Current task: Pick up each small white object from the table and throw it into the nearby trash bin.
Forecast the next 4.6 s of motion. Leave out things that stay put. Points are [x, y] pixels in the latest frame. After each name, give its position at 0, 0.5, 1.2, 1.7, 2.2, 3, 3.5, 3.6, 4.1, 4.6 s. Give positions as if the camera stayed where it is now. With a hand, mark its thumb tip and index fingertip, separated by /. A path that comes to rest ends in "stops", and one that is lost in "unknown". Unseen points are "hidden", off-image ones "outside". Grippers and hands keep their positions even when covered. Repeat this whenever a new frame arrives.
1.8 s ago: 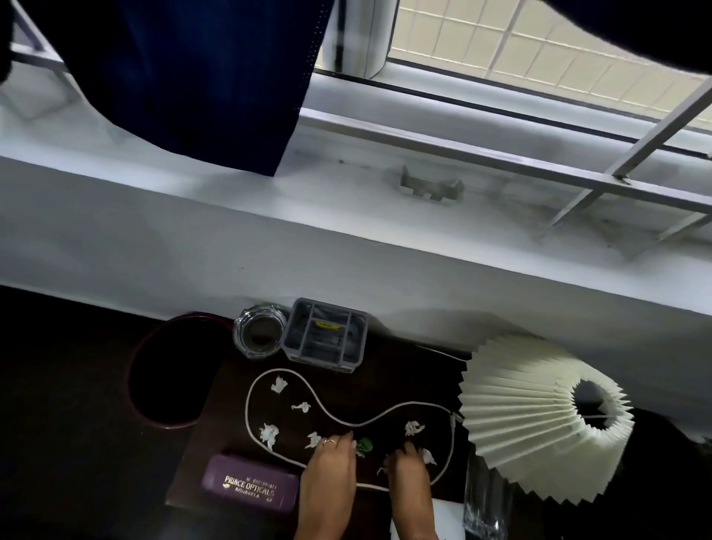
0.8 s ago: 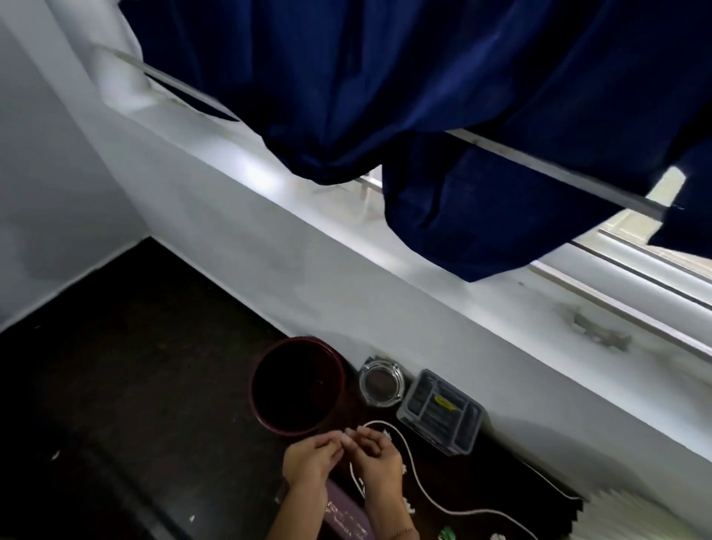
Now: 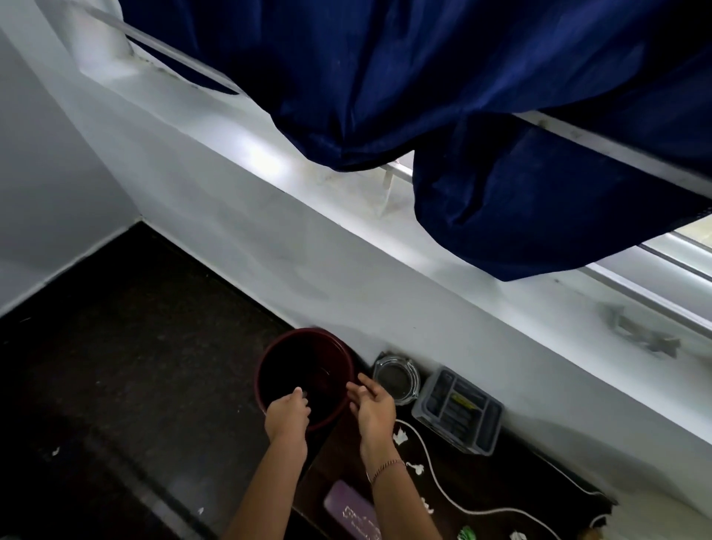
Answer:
crumpled white paper scrap: [517, 536] [517, 536] [504, 533] [420, 480] [350, 436] [304, 372] stops
crumpled white paper scrap: outside outside outside outside outside outside outside outside outside [482, 535]
left hand: [297, 391]/[302, 398] [363, 443]/[366, 448] [405, 476]/[405, 481] [422, 483]/[420, 483] [363, 447]/[364, 448] [301, 407]/[304, 407] [364, 451]/[366, 452] [374, 459]/[377, 461] [397, 483]/[395, 482] [406, 479]/[403, 477]
right hand: [362, 389]/[356, 376] [467, 477]/[457, 460] outside/[515, 538] [488, 499]/[490, 492] [364, 449]/[376, 444] [361, 406]/[350, 392] [480, 516]/[472, 494] outside/[500, 527] outside outside

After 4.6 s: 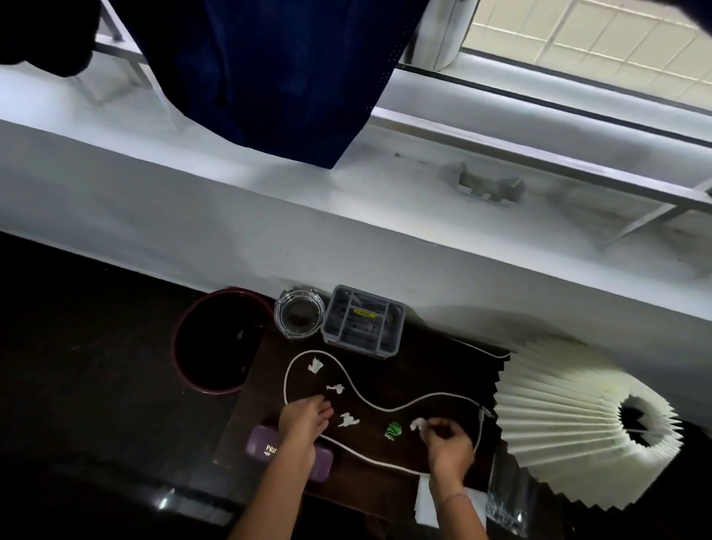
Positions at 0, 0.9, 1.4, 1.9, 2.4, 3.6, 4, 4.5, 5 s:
crumpled white paper scrap: [418, 424] [268, 379] [240, 356] [250, 364] [250, 364] [250, 364] hidden hidden hidden
green and white wrapper: [393, 431] [393, 431] [393, 431] [393, 431] [393, 431] [232, 377] [208, 345] hidden hidden
left hand: [319, 403]/[322, 402] [238, 383]/[239, 381] [188, 358]/[197, 356] [254, 388]/[262, 389] [303, 416]/[309, 419] [222, 387]/[224, 380] [196, 366]/[195, 360] [276, 402]/[279, 396] [313, 418]/[318, 415]
right hand: [422, 426]/[425, 425] [246, 379]/[232, 371] [240, 347]/[222, 327] [332, 390]/[318, 371] [412, 469]/[399, 439] [239, 382]/[230, 369] [244, 360]/[234, 344] [354, 410]/[347, 399] [371, 445]/[347, 408]

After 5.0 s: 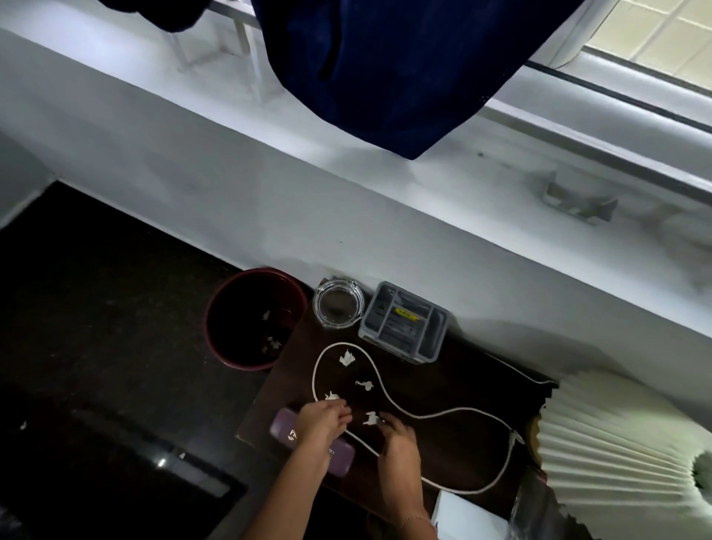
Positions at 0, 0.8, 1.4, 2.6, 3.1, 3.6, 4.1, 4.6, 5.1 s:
crumpled white paper scrap: [372, 419] [347, 399] [246, 344] hidden hidden hidden hidden hidden hidden
thin white paper scrap: [365, 385] [365, 385] [365, 385] [357, 389] [340, 392] [256, 333] hidden hidden hidden
larger white paper wad: [332, 397] [332, 397] [332, 397] [332, 397] hidden hidden hidden [324, 406] [292, 393]
left hand: [341, 410]/[344, 409] [331, 415]/[333, 412] [245, 349]/[243, 348] [284, 369]/[288, 370] [335, 395]/[338, 390] [250, 340]/[247, 332] [225, 357]/[223, 353] [264, 387]/[267, 380] [286, 392]/[292, 386]
right hand: [396, 449]/[375, 406] [371, 430]/[349, 406] [302, 390]/[282, 371] [361, 383]/[353, 374] [338, 377]/[332, 362] [263, 337]/[257, 323] [310, 357]/[298, 344] [330, 406]/[319, 395] [299, 391]/[289, 384]

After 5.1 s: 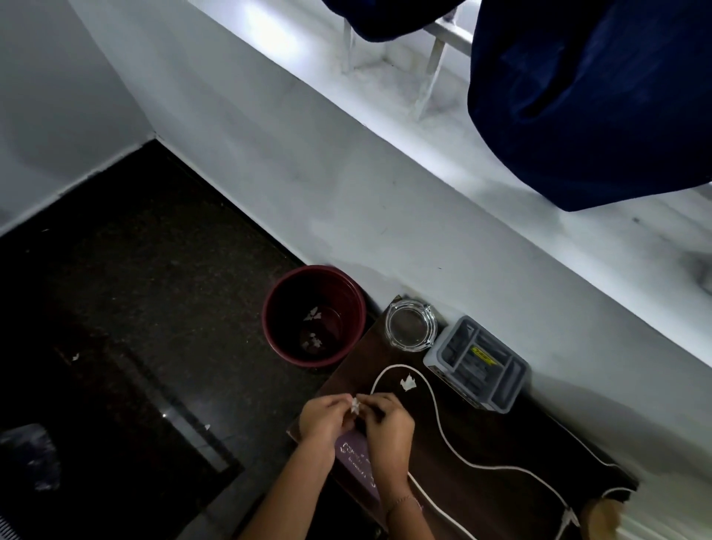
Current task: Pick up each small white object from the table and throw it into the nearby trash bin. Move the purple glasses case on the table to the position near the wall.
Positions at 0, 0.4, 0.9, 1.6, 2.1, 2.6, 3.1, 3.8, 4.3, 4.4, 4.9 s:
larger white paper wad: [355, 406] [334, 372] [310, 317] hidden hidden hidden hidden hidden hidden hidden hidden
crumpled white paper scrap: [408, 383] [408, 383] [408, 383] [403, 384] [343, 335] [326, 309] hidden hidden hidden hidden hidden
purple glasses case: [355, 461] [355, 461] [355, 461] [355, 461] [355, 461] [355, 461] [364, 462] [493, 476] [531, 453] [537, 450] [548, 428]
left hand: [349, 403]/[354, 398] [333, 373]/[333, 367] [296, 336]/[289, 329] [332, 381]/[332, 375] [328, 343]/[335, 343] [311, 331]/[318, 333] [335, 418]/[331, 407] [470, 443]/[457, 426] [518, 469]/[499, 414] [521, 472]/[507, 415] [521, 460]/[532, 420]
right hand: [365, 407]/[356, 397] [339, 372]/[341, 360] [351, 347]/[346, 327] [405, 406]/[398, 383] [350, 354]/[342, 338] [363, 356]/[354, 335] [402, 500]/[413, 493] [510, 507]/[529, 500] [545, 487]/[568, 482] [542, 490]/[571, 480] [550, 480]/[576, 444]

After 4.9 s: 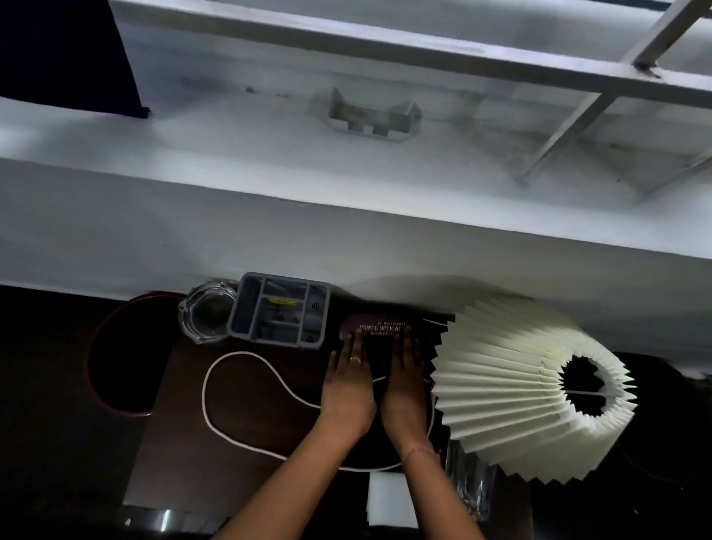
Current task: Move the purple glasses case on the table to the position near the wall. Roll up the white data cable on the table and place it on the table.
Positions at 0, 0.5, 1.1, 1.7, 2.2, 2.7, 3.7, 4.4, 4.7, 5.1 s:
white data cable: [315, 406] [315, 406] [340, 397] [304, 426] [209, 457] [155, 468] [33, 460] outside outside [26, 510]
left hand: [362, 374]/[360, 331] [365, 389]/[375, 349] [327, 418]/[338, 405] [290, 410]/[298, 411] [235, 460]/[247, 457] [185, 402]/[201, 391] [84, 422]/[103, 396] [38, 463]/[99, 452] [25, 473]/[102, 445] [82, 448]/[135, 446]
right hand: [398, 373]/[404, 327] [397, 445]/[399, 406] [402, 438]/[407, 424] [342, 422]/[336, 412] [259, 433]/[230, 421] [191, 438]/[163, 429] [52, 455]/[67, 430] [60, 434]/[64, 421] [86, 416]/[63, 431] [160, 400]/[106, 435]

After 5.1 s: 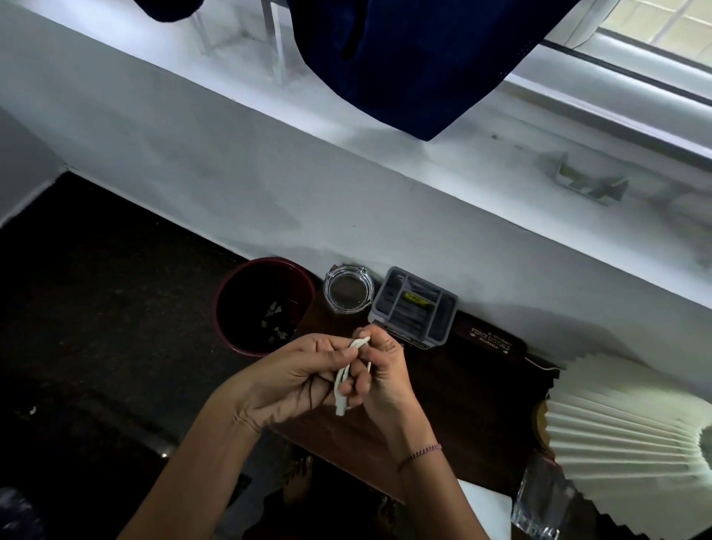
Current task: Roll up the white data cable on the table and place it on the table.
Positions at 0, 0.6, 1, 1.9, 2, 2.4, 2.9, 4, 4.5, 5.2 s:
white data cable: [345, 373] [317, 307] [303, 347] [360, 380] [365, 369] [379, 339] [377, 338] [407, 388] [394, 334] [367, 341]
left hand: [363, 348]/[388, 361] [320, 302]/[332, 278] [304, 309]/[326, 322] [373, 354]/[405, 363] [379, 348]/[410, 355] [389, 317]/[405, 318] [389, 322]/[394, 322] [426, 382]/[448, 380] [401, 314]/[431, 313] [373, 324]/[383, 320]
right hand: [354, 340]/[350, 348] [312, 350]/[302, 340] [302, 358]/[310, 349] [354, 329]/[358, 340] [363, 333]/[365, 340] [367, 353]/[359, 370] [378, 373]/[377, 365] [421, 353]/[420, 357] [393, 366]/[371, 374] [367, 381]/[384, 413]

